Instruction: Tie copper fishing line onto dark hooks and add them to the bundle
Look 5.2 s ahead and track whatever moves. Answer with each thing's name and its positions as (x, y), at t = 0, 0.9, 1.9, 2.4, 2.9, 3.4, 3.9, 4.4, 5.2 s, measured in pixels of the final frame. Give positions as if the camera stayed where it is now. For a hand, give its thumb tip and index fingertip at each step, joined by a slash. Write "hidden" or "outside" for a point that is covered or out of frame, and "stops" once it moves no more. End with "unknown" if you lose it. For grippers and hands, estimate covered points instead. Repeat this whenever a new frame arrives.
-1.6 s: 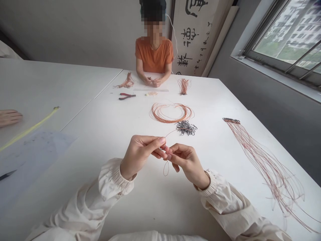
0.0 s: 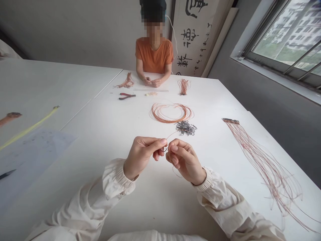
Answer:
dark fishing hook: (165, 149) (150, 139) (157, 147) (156, 143) (158, 145) (164, 156) (167, 160) (168, 160) (162, 151)
copper fishing line strand: (172, 159) (161, 151) (162, 157) (161, 161) (164, 156) (165, 164) (177, 146) (195, 137) (170, 140)
left hand: (167, 141)/(164, 153) (152, 132)/(152, 142) (158, 138)/(158, 149) (156, 136)/(157, 145) (159, 137)/(160, 147) (169, 149)/(168, 157) (172, 153)/(170, 164) (172, 154)/(169, 164) (164, 142)/(165, 153)
right hand: (172, 146)/(171, 150) (184, 177)/(169, 168) (173, 186)/(163, 172) (172, 165)/(165, 158) (165, 167)/(170, 171) (174, 149)/(171, 145) (190, 141)/(191, 145) (223, 120)/(225, 121) (172, 158)/(170, 155)

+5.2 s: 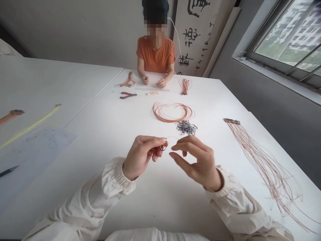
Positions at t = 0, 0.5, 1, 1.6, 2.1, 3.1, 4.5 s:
copper fishing line strand: (172, 137) (166, 132) (167, 134) (166, 133) (167, 135) (166, 133) (166, 133)
left hand: (166, 140)/(166, 150) (159, 138)/(164, 145) (159, 141)/(165, 150) (158, 141)/(163, 152) (158, 141)/(164, 150) stops
right hand: (174, 155)/(172, 152) (164, 147)/(163, 148) (162, 152)/(165, 154) (165, 147)/(163, 152) (162, 152)/(164, 158) (159, 149)/(161, 152) (162, 146)/(162, 151)

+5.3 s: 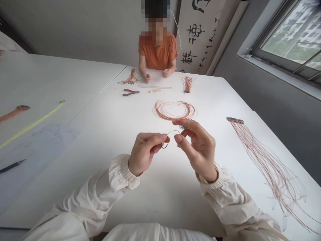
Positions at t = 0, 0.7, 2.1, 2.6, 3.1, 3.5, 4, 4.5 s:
dark fishing hook: (165, 145) (169, 155) (169, 156) (170, 161) (169, 163) (172, 160) (173, 159) (169, 160)
copper fishing line strand: (173, 131) (179, 143) (172, 139) (173, 142) (179, 153) (179, 156) (178, 151) (182, 154)
left hand: (164, 136)/(154, 154) (173, 147)/(170, 158) (174, 147)/(172, 159) (175, 153)/(172, 164) (175, 157)/(170, 168) (177, 152)/(174, 165) (175, 150)/(172, 166) (175, 155)/(171, 166)
right hand: (178, 137)/(176, 126) (189, 140)/(194, 146) (177, 151)/(177, 151) (177, 155)/(176, 153) (185, 154)/(196, 159) (179, 153)/(179, 156) (182, 152)/(181, 156) (192, 151)/(199, 163)

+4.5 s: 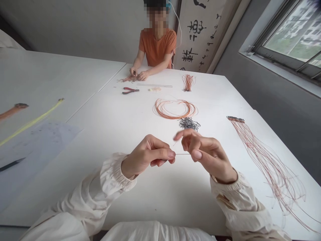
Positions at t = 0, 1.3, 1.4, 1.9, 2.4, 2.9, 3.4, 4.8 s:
dark fishing hook: (168, 159) (183, 154) (190, 155) (182, 154) (184, 161) (180, 153) (176, 145) (173, 149)
copper fishing line strand: (182, 154) (183, 144) (182, 143) (181, 137) (179, 140) (186, 147) (180, 147) (177, 149)
left hand: (175, 154)/(170, 166) (178, 150)/(179, 164) (178, 151)/(180, 165) (184, 157)/(188, 150) (184, 160)/(188, 164) (181, 156)/(182, 167) (178, 155)/(180, 159) (177, 152)/(178, 156)
right hand: (193, 151)/(199, 163) (203, 139)/(206, 145) (199, 141)/(203, 145) (200, 130)/(204, 135) (201, 129)/(203, 137) (187, 151)/(182, 143) (185, 150)/(184, 154) (180, 153)/(181, 156)

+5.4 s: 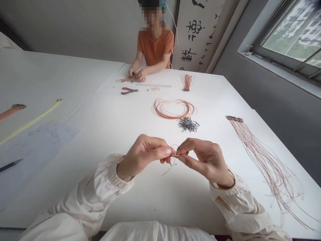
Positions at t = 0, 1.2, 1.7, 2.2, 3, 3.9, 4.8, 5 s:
dark fishing hook: (172, 160) (175, 153) (177, 153) (176, 151) (178, 149) (171, 157) (171, 155) (170, 154)
copper fishing line strand: (173, 161) (174, 158) (176, 159) (175, 158) (178, 141) (175, 157) stops
left hand: (171, 152)/(176, 161) (175, 148)/(171, 162) (178, 149)/(171, 165) (176, 146)/(169, 161) (177, 148)/(172, 161) (176, 148)/(177, 156) (174, 145)/(176, 154) (173, 143)/(173, 155)
right hand: (181, 159)/(177, 157) (177, 150)/(178, 152) (179, 152)/(182, 156) (179, 149)/(179, 150) (180, 152)/(181, 153) (177, 155)/(179, 158) (176, 154)/(177, 156) (175, 154)/(176, 158)

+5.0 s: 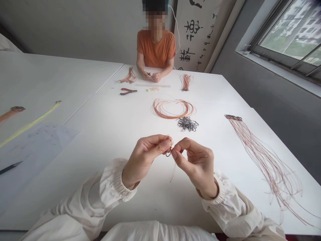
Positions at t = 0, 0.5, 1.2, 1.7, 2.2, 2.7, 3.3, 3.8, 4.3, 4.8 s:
left hand: (171, 142)/(171, 154) (170, 140)/(172, 149) (172, 142)/(174, 148) (173, 144)/(173, 152) (171, 141)/(173, 149) (174, 143)/(175, 150) (173, 142)/(173, 152) (171, 141)/(174, 149) (173, 143)/(175, 152) (172, 144)/(172, 154)
right hand: (174, 153)/(174, 157) (173, 153)/(174, 154) (174, 149)/(174, 152) (175, 148)/(176, 154) (174, 151)/(174, 151) (177, 149)/(175, 154) (175, 149)/(177, 160) (175, 151)/(172, 151) (178, 150)/(172, 152) (174, 149)/(176, 159)

